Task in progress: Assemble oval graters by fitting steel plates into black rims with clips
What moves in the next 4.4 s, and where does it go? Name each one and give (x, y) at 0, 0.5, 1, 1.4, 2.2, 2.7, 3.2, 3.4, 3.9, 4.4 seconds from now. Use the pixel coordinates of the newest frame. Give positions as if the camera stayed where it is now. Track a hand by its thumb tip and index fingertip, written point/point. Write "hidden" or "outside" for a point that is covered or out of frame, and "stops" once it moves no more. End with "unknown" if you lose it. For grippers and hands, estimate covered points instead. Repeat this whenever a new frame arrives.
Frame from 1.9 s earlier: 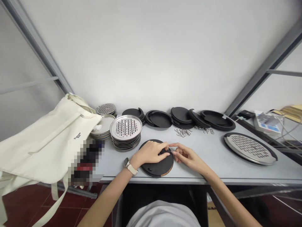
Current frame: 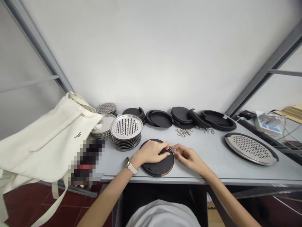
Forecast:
right hand: (175, 152)/(171, 150) (174, 152)/(169, 148) (175, 152)/(170, 149) (175, 152)/(170, 149) (176, 148)/(174, 152) (175, 150)/(174, 151) (175, 151)/(175, 153) (173, 155)/(172, 152) (173, 153)/(171, 151) (174, 150)/(177, 156)

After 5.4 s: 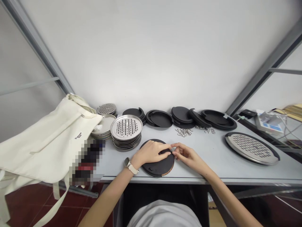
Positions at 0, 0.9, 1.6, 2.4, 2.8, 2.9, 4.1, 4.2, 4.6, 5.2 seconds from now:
left hand: (170, 153)/(171, 150) (170, 153)/(172, 150) (170, 153)/(172, 150) (170, 154)/(172, 151) (170, 154)/(173, 151) (170, 154)/(173, 151) (170, 154)/(172, 150) (170, 154)/(172, 150) (169, 152)/(173, 148) (160, 139)/(160, 141)
right hand: (174, 152)/(170, 148) (175, 155)/(171, 149) (175, 153)/(171, 148) (175, 154)/(170, 148) (175, 156)/(171, 148) (175, 156)/(171, 148) (175, 154)/(171, 150) (175, 153)/(171, 150) (179, 150)/(175, 147) (168, 156)/(158, 153)

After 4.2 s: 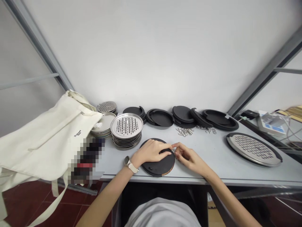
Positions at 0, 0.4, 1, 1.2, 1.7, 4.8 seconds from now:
black-rimmed steel grater: (158, 157) (157, 156) (156, 157) (158, 158) (175, 162) (257, 144)
left hand: (170, 153)/(173, 150) (170, 152)/(174, 148) (161, 138)/(160, 140) (163, 139)/(162, 142) (193, 154)/(189, 156) (163, 165)/(168, 181)
right hand: (176, 153)/(172, 149) (179, 149)/(175, 147) (168, 156)/(158, 152) (158, 176)/(156, 155) (174, 181)/(174, 164) (281, 149)/(280, 156)

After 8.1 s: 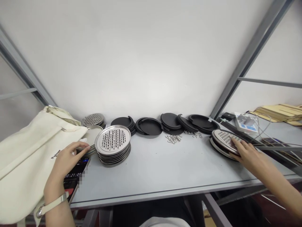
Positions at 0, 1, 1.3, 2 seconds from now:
black-rimmed steel grater: (230, 141) (229, 142) (232, 142) (236, 145)
left hand: (90, 147)/(87, 146) (89, 147)/(87, 146) (89, 147)/(88, 146) (86, 137)/(86, 135)
right hand: (230, 149)/(230, 140) (232, 150)/(227, 139) (229, 152)/(225, 141) (185, 155)/(184, 142)

